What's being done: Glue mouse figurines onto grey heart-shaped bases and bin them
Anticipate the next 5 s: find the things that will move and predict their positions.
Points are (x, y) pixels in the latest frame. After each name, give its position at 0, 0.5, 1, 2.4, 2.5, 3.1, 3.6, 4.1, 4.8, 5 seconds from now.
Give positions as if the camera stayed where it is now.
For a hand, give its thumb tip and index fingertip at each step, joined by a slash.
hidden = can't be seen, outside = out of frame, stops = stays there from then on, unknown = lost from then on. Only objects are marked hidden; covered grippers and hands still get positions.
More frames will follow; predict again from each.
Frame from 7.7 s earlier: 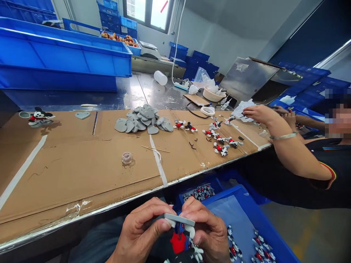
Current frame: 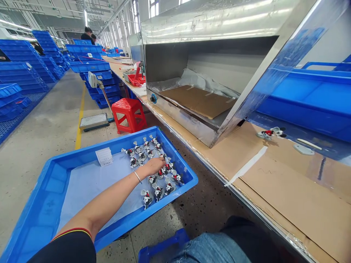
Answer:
mouse figurine on grey base: (164, 168) (158, 166) (178, 164) (288, 220) (294, 225) (301, 229) (308, 241) (311, 242) (307, 241) (311, 236)
left hand: (165, 169)/(165, 165) (163, 161)/(162, 159) (175, 152)/(173, 150) (271, 227)/(267, 220) (274, 235)/(271, 230) (316, 251)/(277, 204) (313, 245)/(292, 206) (319, 254)/(293, 207) (313, 248)/(296, 214) (318, 253)/(290, 204)

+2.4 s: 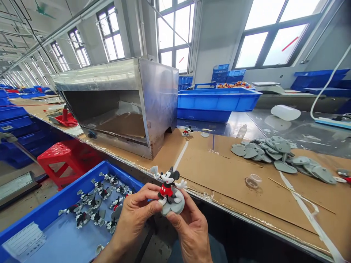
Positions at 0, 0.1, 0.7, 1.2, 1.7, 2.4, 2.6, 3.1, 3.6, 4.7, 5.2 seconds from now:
mouse figurine on grey base: (168, 191) (170, 192) (176, 192) (174, 197) (174, 197) (174, 197) (175, 193) (181, 192) (99, 204) (92, 212) (109, 196)
left hand: (163, 202)/(163, 199) (165, 206)/(164, 204) (176, 200)/(171, 183) (177, 198)/(174, 180) (179, 201)/(174, 181) (179, 199)/(176, 184) (176, 201)/(172, 180) (169, 203)/(170, 196) (90, 202)/(92, 202) (84, 215)/(85, 214) (105, 191)/(104, 193)
right hand: (171, 210)/(177, 186) (172, 212)/(178, 187) (184, 210)/(179, 186) (183, 218)/(176, 190) (184, 212)/(178, 187) (185, 211)/(177, 187) (187, 208)/(179, 186) (172, 207)/(181, 194) (141, 218)/(137, 216) (115, 216)/(116, 209) (117, 222)/(120, 216)

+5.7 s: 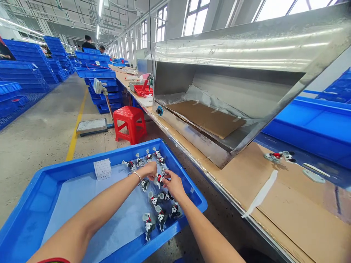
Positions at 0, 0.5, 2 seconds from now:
mouse figurine on grey base: (160, 179) (164, 178) (165, 192)
right hand: (160, 179)/(162, 175) (167, 197)/(169, 191) (200, 223)/(193, 225)

